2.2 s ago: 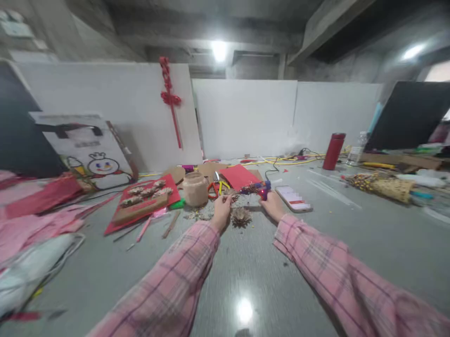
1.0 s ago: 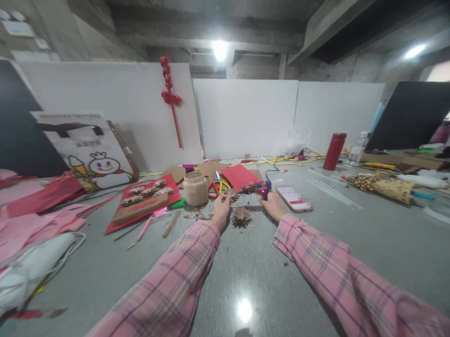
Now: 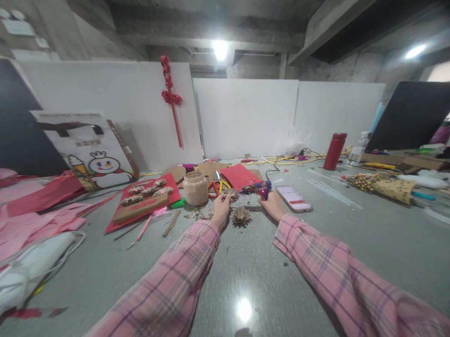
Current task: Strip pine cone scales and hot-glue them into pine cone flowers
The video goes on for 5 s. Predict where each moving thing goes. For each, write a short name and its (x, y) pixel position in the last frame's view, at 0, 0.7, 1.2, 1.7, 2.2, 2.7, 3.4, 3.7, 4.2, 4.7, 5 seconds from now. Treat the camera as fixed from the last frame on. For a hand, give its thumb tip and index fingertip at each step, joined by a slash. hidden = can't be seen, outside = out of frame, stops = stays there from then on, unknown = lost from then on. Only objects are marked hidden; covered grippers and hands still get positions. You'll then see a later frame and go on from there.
small pine cone scale: (233, 195) (233, 195) (234, 195) (233, 195) (232, 194) (218, 197) (227, 201) (225, 201) (234, 195) (244, 189) (253, 195)
left hand: (232, 194)/(231, 200) (232, 194)/(232, 199) (234, 196)/(234, 200) (233, 194)/(232, 199) (231, 193)/(231, 199) (220, 199)/(221, 202) (227, 203)/(229, 200) (226, 201)/(220, 198) (228, 202)/(225, 201) (240, 214)/(233, 210) (238, 214)/(237, 213)
right hand: (261, 199)/(263, 197) (261, 199)/(263, 196) (261, 198)/(264, 196) (261, 199)/(263, 196) (261, 197)/(263, 196) (259, 193)/(261, 188) (265, 189)/(260, 188) (257, 183)/(251, 182) (234, 196)/(228, 193) (246, 190)/(241, 192) (258, 195)/(253, 197)

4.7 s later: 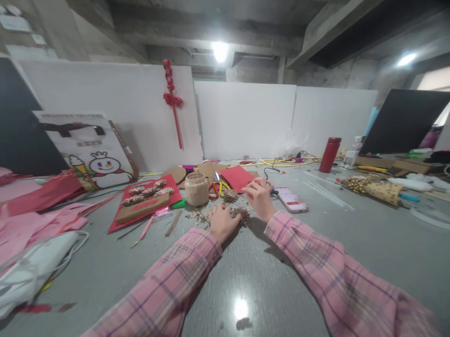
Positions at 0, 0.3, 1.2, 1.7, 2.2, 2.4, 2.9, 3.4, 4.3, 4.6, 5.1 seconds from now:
small pine cone scale: (243, 190) (252, 196) (247, 205) (247, 205) (248, 204) hidden hidden hidden hidden hidden hidden
right hand: (246, 191)/(241, 193) (257, 196)/(252, 198) (250, 205)/(249, 205) (249, 205)/(248, 206) (252, 203)/(248, 204) (251, 204)/(248, 205) (251, 206)/(248, 207) (250, 206)/(248, 207) (251, 204)/(249, 207) stops

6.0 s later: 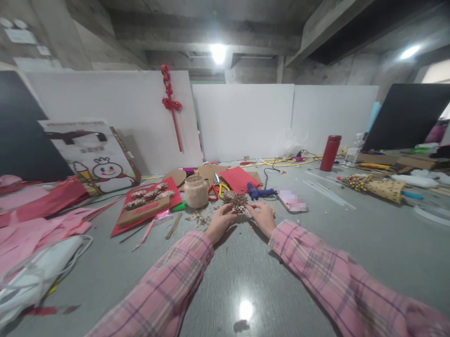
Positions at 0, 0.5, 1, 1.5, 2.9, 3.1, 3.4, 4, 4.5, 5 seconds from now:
pine cone flower: (239, 203) (241, 203) (240, 201) (233, 209) (225, 204) (228, 206) (234, 212) (240, 219) stops
left hand: (239, 216)/(237, 206) (238, 215)/(236, 206) (233, 209)/(233, 206) (237, 213)/(236, 206) (227, 207)/(223, 204) (231, 211)/(228, 207) (235, 215)/(234, 214) (245, 216)/(241, 216) (241, 210)/(240, 208) (238, 209)/(239, 213)
right hand: (248, 206)/(247, 210) (250, 204)/(249, 209) (249, 203)/(248, 208) (242, 210)/(243, 212) (249, 205)/(247, 210) (248, 203)/(247, 207) (250, 203)/(247, 206) (250, 195)/(245, 195) (245, 206)/(247, 202) (244, 206)/(243, 207)

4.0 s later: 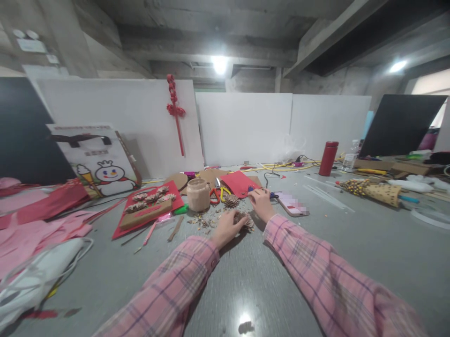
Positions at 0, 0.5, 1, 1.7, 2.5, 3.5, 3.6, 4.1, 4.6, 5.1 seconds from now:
twine-wrapped jar: (198, 196) (198, 196) (198, 196) (198, 196) (200, 195) (231, 192) stops
left hand: (248, 218)/(243, 218) (244, 213)/(243, 211) (241, 211)/(241, 215) (222, 208)/(222, 211) (210, 195)/(186, 182) (234, 206)/(233, 173) (234, 206)/(232, 173) (237, 205)/(236, 173) (235, 206)/(234, 174) (236, 206)/(232, 173)
right hand: (252, 198)/(247, 198) (248, 208)/(250, 204) (247, 209)/(246, 209) (252, 205)/(250, 207) (250, 205)/(249, 209) (244, 190)/(238, 194) (243, 192)/(238, 195) (237, 194)/(232, 194) (237, 192)/(233, 192) (241, 187)/(234, 187)

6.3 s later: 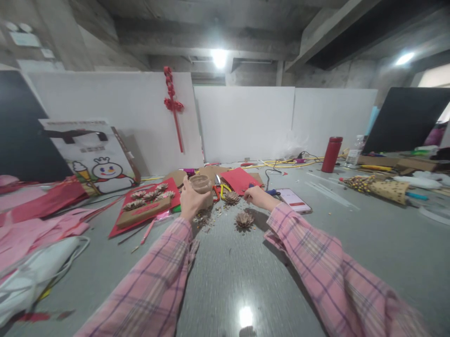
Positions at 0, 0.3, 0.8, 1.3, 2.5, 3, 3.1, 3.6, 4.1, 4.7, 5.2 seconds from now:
left hand: (210, 191)/(188, 175) (210, 193)/(188, 177) (226, 195)/(224, 177) (239, 208)/(240, 204) (238, 205)/(237, 208) (238, 208)/(237, 209) (239, 209)/(238, 210) (240, 211)/(240, 211) (239, 209)/(238, 210) (234, 209)/(236, 209) (236, 212)/(239, 212)
right hand: (249, 199)/(244, 201) (250, 203)/(245, 205) (248, 199)/(246, 199) (246, 207)/(244, 199) (248, 204)/(246, 205) (246, 205)/(242, 203) (243, 207)/(241, 204) (243, 208)/(241, 209) (248, 202)/(246, 204) (249, 207)/(249, 207) (248, 202)/(246, 203)

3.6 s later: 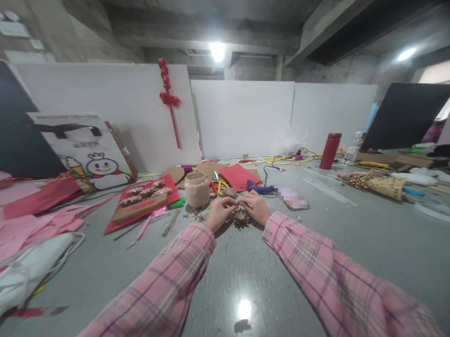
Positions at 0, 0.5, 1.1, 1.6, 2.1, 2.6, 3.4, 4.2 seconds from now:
left hand: (237, 207)/(237, 207) (236, 206)/(235, 206) (231, 205)/(232, 206) (233, 208)/(236, 208) (236, 205)/(237, 200) (236, 203)/(238, 206) (228, 196)/(228, 198) (237, 204)/(239, 205)
right hand: (239, 204)/(237, 206) (245, 199)/(243, 201) (246, 203)/(246, 204) (245, 198)/(242, 199) (242, 201)/(240, 200) (240, 203)/(237, 200) (248, 198)/(243, 198) (239, 203)/(237, 206)

